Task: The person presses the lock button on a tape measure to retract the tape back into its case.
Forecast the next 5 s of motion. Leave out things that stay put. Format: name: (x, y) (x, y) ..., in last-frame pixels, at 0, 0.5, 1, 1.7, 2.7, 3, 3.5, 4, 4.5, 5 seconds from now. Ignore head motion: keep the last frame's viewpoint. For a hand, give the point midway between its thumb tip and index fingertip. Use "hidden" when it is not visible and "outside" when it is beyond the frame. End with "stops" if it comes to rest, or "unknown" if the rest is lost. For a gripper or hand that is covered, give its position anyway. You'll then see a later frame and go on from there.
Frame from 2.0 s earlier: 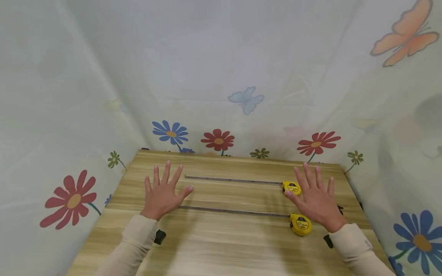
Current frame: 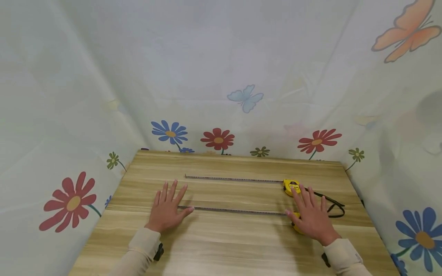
yellow tape measure: (297, 222) (297, 222) (297, 222) (297, 222) (298, 222) (298, 222) (300, 219) (305, 216) (308, 212) (308, 208)
left hand: (186, 196) (185, 199) (184, 201) (182, 204) (174, 204) (173, 204) (171, 204) (170, 201) (166, 197) (167, 195)

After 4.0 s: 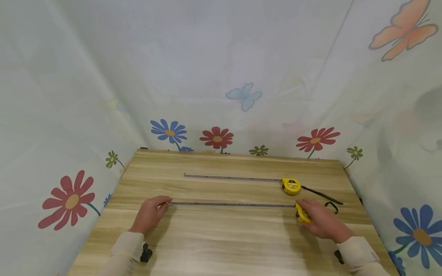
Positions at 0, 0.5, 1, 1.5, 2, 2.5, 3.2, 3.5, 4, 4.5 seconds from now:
yellow tape measure: (303, 214) (305, 210) (305, 205) (309, 200) (314, 199) (317, 196) stops
left hand: (169, 200) (166, 196) (166, 194) (164, 187) (160, 179) (158, 174) (155, 173) stops
right hand: (290, 211) (291, 208) (292, 204) (294, 198) (296, 197) (299, 199) (299, 201) (300, 204) (300, 192) (301, 192)

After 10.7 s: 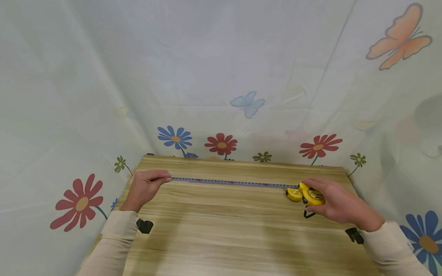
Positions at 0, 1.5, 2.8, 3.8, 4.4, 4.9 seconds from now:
yellow tape measure: (312, 195) (310, 194) (308, 193) (306, 193) stops
right hand: (296, 194) (294, 193) (292, 191) (290, 191) stops

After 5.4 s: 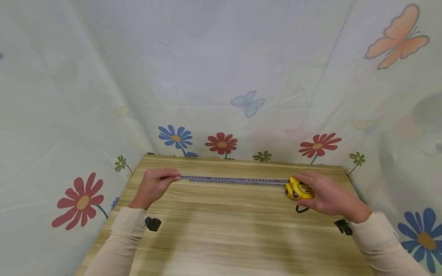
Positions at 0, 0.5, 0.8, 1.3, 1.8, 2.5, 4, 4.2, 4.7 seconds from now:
yellow tape measure: (303, 189) (302, 189) (300, 188) (299, 188) (298, 187) (297, 187) (295, 186) stops
right hand: (287, 189) (287, 189) (286, 188) (285, 188) (283, 187) (282, 187) (281, 185) stops

